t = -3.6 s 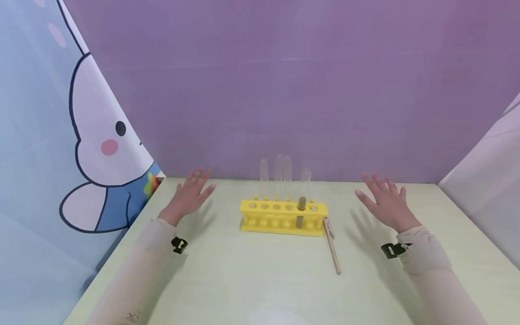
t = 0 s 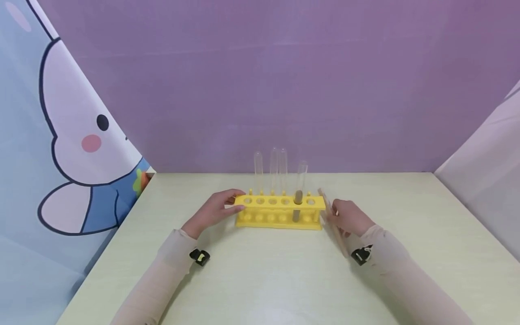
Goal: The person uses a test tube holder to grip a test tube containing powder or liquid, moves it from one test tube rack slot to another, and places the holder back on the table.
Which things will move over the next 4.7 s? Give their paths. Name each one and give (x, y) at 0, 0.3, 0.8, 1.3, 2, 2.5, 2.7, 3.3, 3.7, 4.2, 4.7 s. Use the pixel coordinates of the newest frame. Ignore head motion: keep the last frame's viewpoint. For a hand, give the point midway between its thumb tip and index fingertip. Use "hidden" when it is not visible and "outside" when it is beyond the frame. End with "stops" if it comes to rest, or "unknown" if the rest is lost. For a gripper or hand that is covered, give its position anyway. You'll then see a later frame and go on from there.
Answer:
wooden test tube holder: (333, 222) (339, 209) (344, 193) (351, 183) (341, 184) (338, 183) (339, 182) (337, 183) stops
right hand: (328, 218) (333, 208) (339, 192) (347, 184) (341, 190) stops

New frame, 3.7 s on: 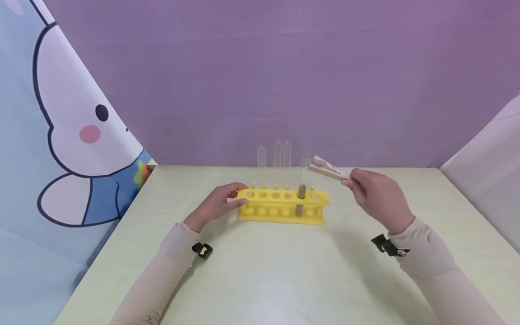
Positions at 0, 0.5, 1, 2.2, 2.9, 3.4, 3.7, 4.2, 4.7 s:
wooden test tube holder: (341, 177) (339, 177) (340, 175) (337, 162) (334, 163) (337, 165) (338, 165) (338, 169) (336, 172)
right hand: (348, 187) (346, 187) (347, 185) (345, 173) (342, 174) (345, 176) (347, 178) (349, 181) (346, 183)

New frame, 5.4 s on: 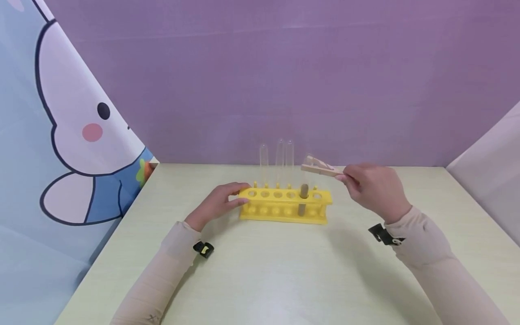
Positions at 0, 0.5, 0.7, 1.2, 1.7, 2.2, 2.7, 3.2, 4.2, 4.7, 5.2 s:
wooden test tube holder: (336, 172) (330, 176) (330, 176) (329, 181) (330, 188) (330, 190) (330, 189) (329, 186) (333, 179) (340, 172) (346, 164)
glass test tube with brown powder: (305, 186) (305, 186) (305, 186) (305, 186) (305, 186) (305, 186) (305, 186) (305, 185) (306, 178) (315, 167) (318, 161)
right hand: (345, 183) (338, 184) (337, 183) (335, 188) (334, 195) (334, 198) (336, 198) (332, 193) (335, 183) (343, 178) (348, 169)

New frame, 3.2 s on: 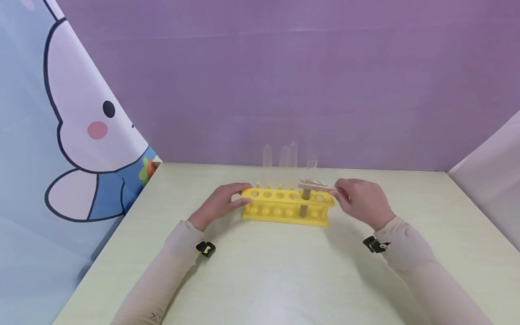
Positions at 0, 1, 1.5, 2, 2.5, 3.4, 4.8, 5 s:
wooden test tube holder: (331, 189) (335, 182) (342, 175) (349, 167) (359, 168) (357, 171) (347, 183) (347, 183)
glass test tube with brown powder: (307, 187) (309, 180) (318, 169) (321, 164) (332, 164) (331, 167) (323, 180) (322, 180)
right hand: (334, 195) (337, 186) (345, 180) (350, 172) (360, 173) (359, 177) (349, 188) (348, 188)

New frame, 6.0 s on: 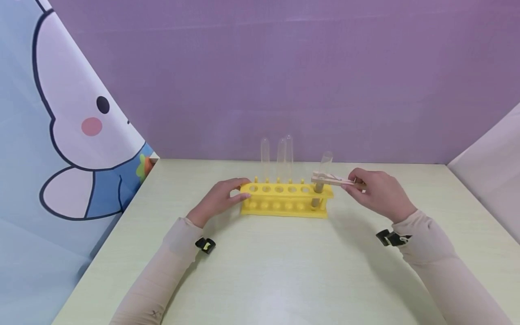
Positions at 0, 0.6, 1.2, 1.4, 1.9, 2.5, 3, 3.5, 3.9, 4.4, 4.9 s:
wooden test tube holder: (345, 182) (345, 182) (345, 181) (345, 181) (345, 181) (344, 181) (344, 177) (346, 172) (348, 166) (355, 156) (366, 153)
right hand: (345, 187) (346, 187) (344, 187) (344, 187) (345, 186) (347, 187) (346, 183) (347, 178) (353, 174) (359, 164) (370, 160)

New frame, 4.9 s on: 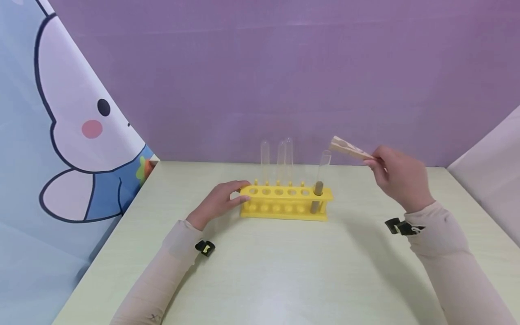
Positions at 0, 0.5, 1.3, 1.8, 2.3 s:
wooden test tube holder: (366, 155) (367, 159) (371, 177) (369, 193) (358, 203)
right hand: (369, 162) (372, 164) (373, 181) (370, 196) (361, 207)

